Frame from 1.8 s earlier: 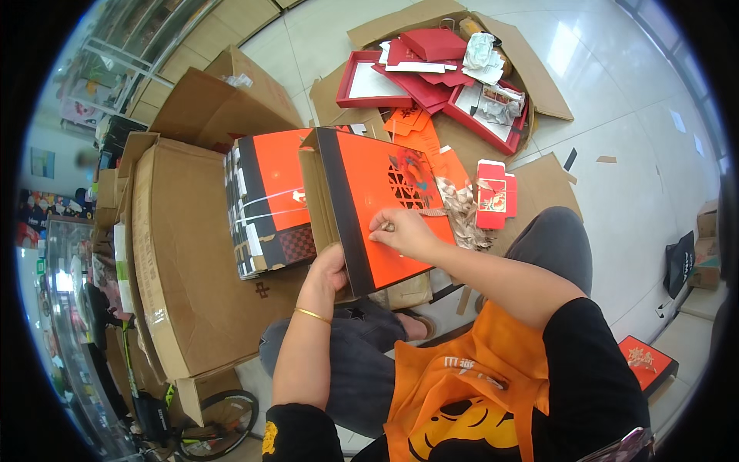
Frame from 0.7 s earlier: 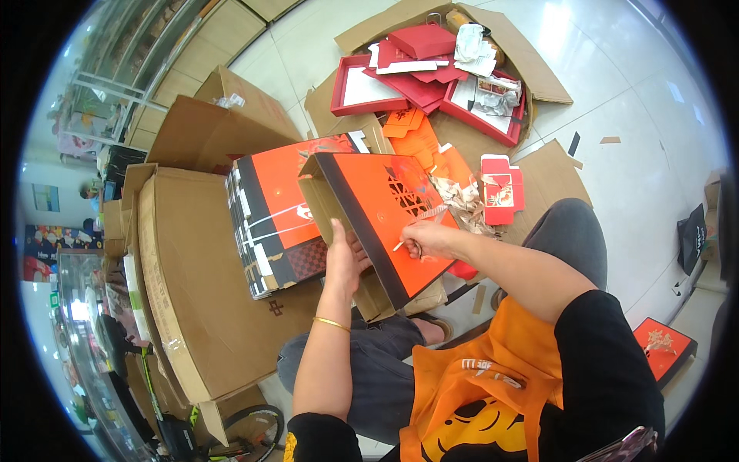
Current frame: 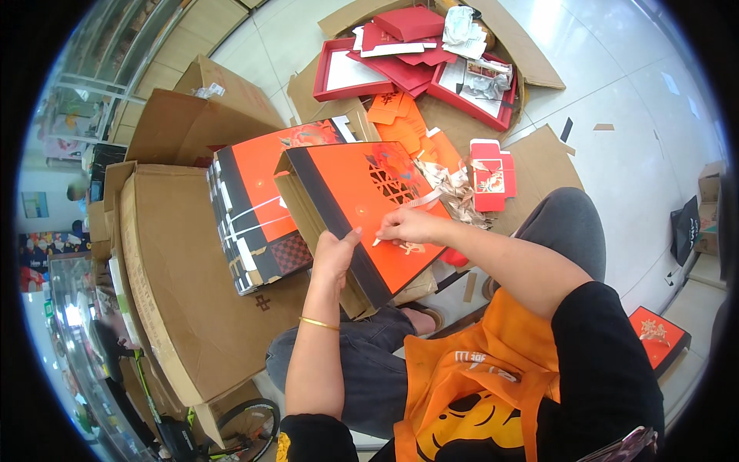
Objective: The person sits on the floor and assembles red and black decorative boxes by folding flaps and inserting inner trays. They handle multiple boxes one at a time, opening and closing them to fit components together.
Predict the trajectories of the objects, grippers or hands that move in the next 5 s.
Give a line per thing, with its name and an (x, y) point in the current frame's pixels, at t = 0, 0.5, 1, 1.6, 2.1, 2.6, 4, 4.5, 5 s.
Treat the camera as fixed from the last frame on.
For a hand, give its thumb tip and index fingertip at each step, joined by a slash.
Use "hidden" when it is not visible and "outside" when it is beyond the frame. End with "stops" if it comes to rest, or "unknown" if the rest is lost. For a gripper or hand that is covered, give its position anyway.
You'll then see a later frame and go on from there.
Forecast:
orange and black gift box: (364, 217) (368, 216) (369, 207) (375, 215) (381, 206) (384, 226) (398, 226) (364, 163) (371, 187)
beige ribbon handle: (418, 202) (396, 209) (436, 156) (404, 238) (416, 252) (422, 264) hidden hidden hidden
beige ribbon handle: hidden hidden hidden hidden hidden hidden hidden (441, 84) (401, 177)
left hand: (360, 228)/(362, 227) (366, 229)/(365, 227) (356, 213)/(350, 197) (329, 209)/(336, 202) (351, 214)/(358, 203) (350, 212)/(362, 211) (339, 235)/(353, 227) (336, 183)/(341, 206) (331, 195)/(338, 219)
right hand: (377, 236)/(384, 243) (399, 174)/(392, 177) (500, 59)/(496, 49) (379, 182)/(378, 191) (379, 189)/(383, 193) (379, 211)/(388, 209) (441, 99)/(437, 89) (453, 75)/(446, 74) (392, 185)/(389, 185)

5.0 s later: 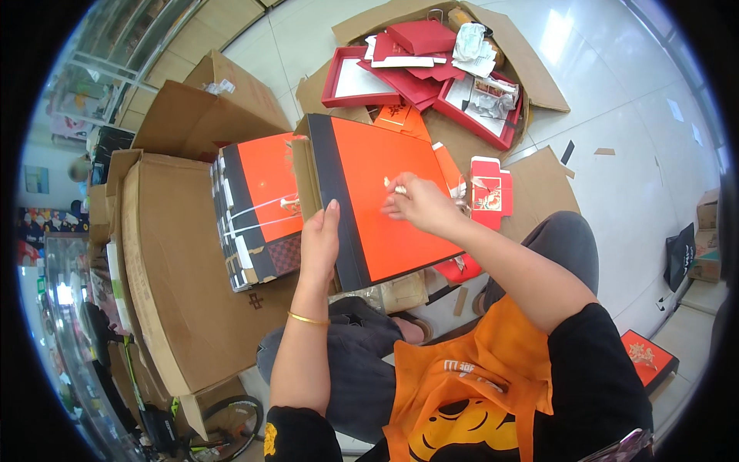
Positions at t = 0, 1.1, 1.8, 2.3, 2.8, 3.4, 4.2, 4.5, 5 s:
orange and black gift box: (372, 199) (376, 219) (378, 201) (376, 202) (378, 209) (378, 200) (374, 207) (382, 223) (382, 223)
beige ribbon handle: (401, 191) (421, 211) (429, 204) (428, 203) (420, 203) (395, 221) (424, 201) (440, 240) (433, 262)
left hand: (333, 203)/(337, 226) (324, 205)/(354, 217) (361, 231)/(373, 230) (362, 232)/(374, 232) (365, 233)/(362, 233) (353, 216)/(361, 219) (337, 176)/(343, 175) (352, 195)/(359, 190) (359, 204)/(367, 197)
right hand: (391, 197)/(389, 197) (385, 245)/(388, 240) (382, 222)/(385, 224) (380, 228)/(387, 224) (379, 232)/(385, 229) (391, 201)/(398, 214) (491, 97)/(474, 98) (419, 139)/(418, 158) (384, 189)/(389, 190)

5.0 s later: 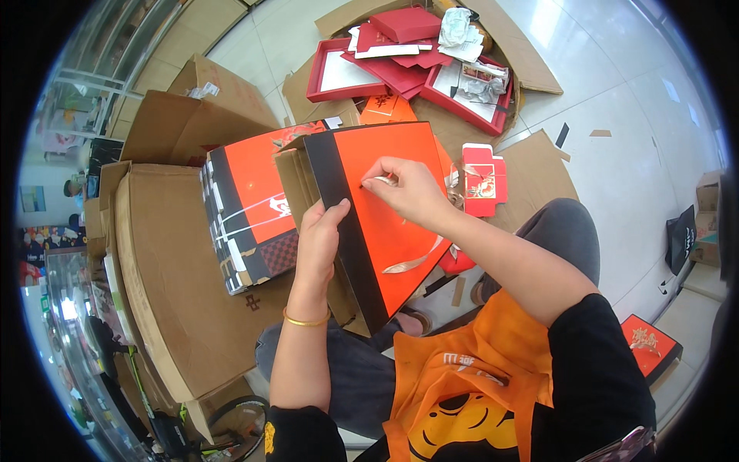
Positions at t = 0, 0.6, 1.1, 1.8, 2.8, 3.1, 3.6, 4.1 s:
orange and black gift box: (369, 219) (365, 230) (371, 233) (376, 233) (583, 152) (714, 233) (619, 354) (625, 361)
orange and black gift box: (256, 194) (256, 194) (256, 194) (256, 194) (256, 194) (256, 194) (256, 194) (279, 208)
beige ribbon handle: hidden hidden hidden hidden (549, 95) (677, 171) (620, 335) (618, 345)
beige ribbon handle: (425, 256) (409, 265) (422, 257) (422, 252) hidden hidden hidden hidden
left hand: (344, 201)/(352, 193) (345, 208)/(354, 198) (353, 201)/(363, 197) (359, 205)/(358, 201) (264, 176)/(270, 165) (325, 199)/(328, 198) (296, 222)/(285, 216) (280, 242)/(248, 244)
right hand: (370, 183)/(375, 185) (369, 198)/(369, 197) (370, 194)/(372, 193) (381, 184)/(380, 192) (621, 203)/(617, 187) (698, 262)/(703, 258) (637, 370)/(640, 371) (673, 342)/(682, 341)

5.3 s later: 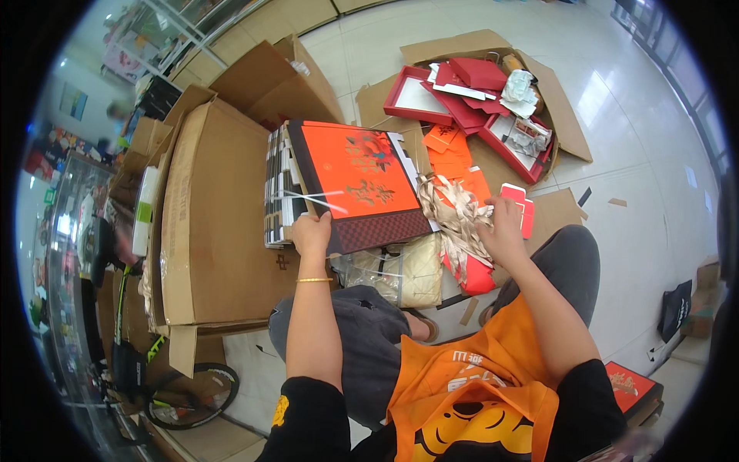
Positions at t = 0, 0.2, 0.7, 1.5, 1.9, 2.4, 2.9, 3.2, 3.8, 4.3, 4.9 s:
orange and black gift box: (360, 182) (373, 166) (385, 145) (435, 181) (541, 311) (552, 322) (567, 311) (570, 320) (496, 229) (450, 198) (450, 248)
left hand: (326, 213)/(319, 222) (334, 191)/(327, 191) (392, 182)/(395, 188) (339, 139)/(299, 91) (537, 297)/(515, 129) (564, 294)/(576, 132) (570, 299)/(598, 137) (557, 302)/(583, 128) (352, 117)/(358, 105) (177, 128)/(240, 94) (318, 186)/(340, 187)
right hand: (481, 226)/(489, 203) (475, 230)/(483, 208) (385, 150)/(396, 143) (515, 277)/(503, 236) (580, 382)/(586, 351) (614, 370)/(630, 365) (596, 366)/(614, 334) (607, 361)/(621, 340) unknown

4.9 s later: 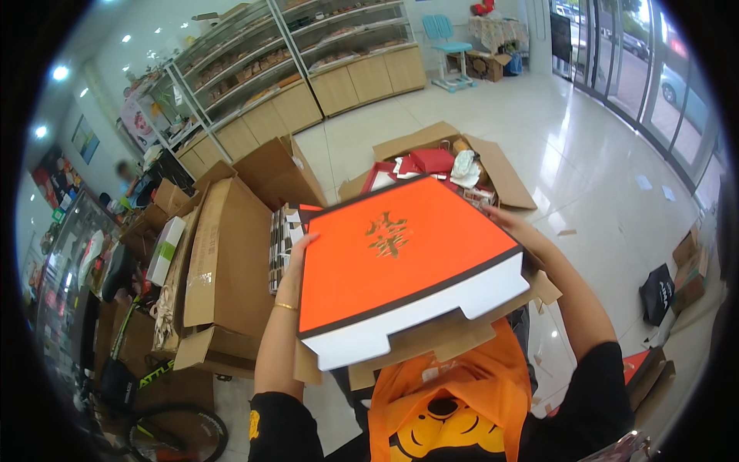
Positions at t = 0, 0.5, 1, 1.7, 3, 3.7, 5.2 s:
orange and black gift box: (410, 263) (427, 236) (439, 239) (433, 246) (433, 254) (444, 260) (444, 267)
left hand: (321, 228)/(335, 231) (353, 258)/(370, 272) (409, 260)/(399, 245) (416, 269)/(405, 267) (393, 271)/(388, 261) (385, 275)/(383, 279) (402, 282)/(394, 275)
right hand: (493, 216)/(485, 202) (498, 246)/(493, 224) (483, 239)/(481, 211) (464, 220)/(458, 210) (468, 226)/(468, 220) (479, 223)/(477, 219) (474, 243)/(471, 226)

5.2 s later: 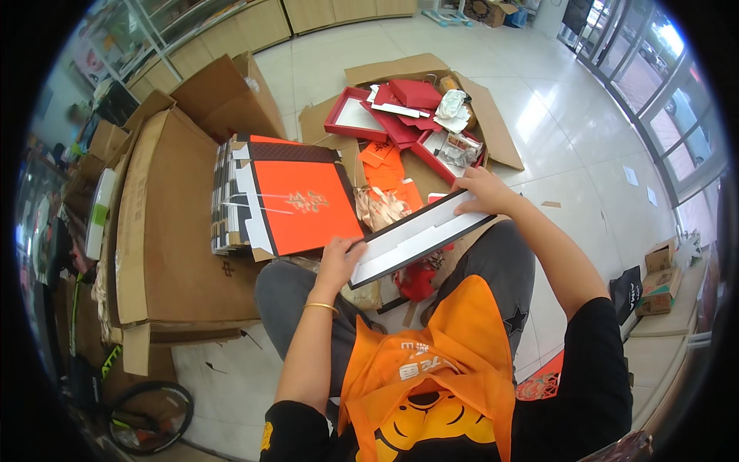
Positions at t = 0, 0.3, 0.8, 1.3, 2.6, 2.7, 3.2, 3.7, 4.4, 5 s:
orange and black gift box: (418, 237) (426, 241) (362, 159) (396, 130) (311, 134) (306, 134) (304, 132) (343, 150) (359, 173) (360, 181)
beige ribbon handle: hidden hidden hidden hidden (406, 194) (410, 192) (424, 134) (411, 159) (360, 191) (358, 219)
left hand: (366, 250)/(356, 238) (387, 273)/(371, 230) (309, 222)/(288, 195) (348, 169)/(350, 134) (275, 149)/(281, 153) (274, 147)/(282, 149) (280, 146)/(290, 154) (311, 156)/(311, 174) (312, 164)/(322, 169) (339, 179)/(345, 188)
right hand: (458, 214)/(455, 191) (463, 237)/(452, 183) (470, 175)/(477, 164) (414, 147)/(409, 141) (418, 194)/(422, 203) (421, 175)/(424, 186) (445, 120)/(444, 114) (414, 136)/(427, 143) (360, 188)/(371, 202) (359, 223)/(361, 231)

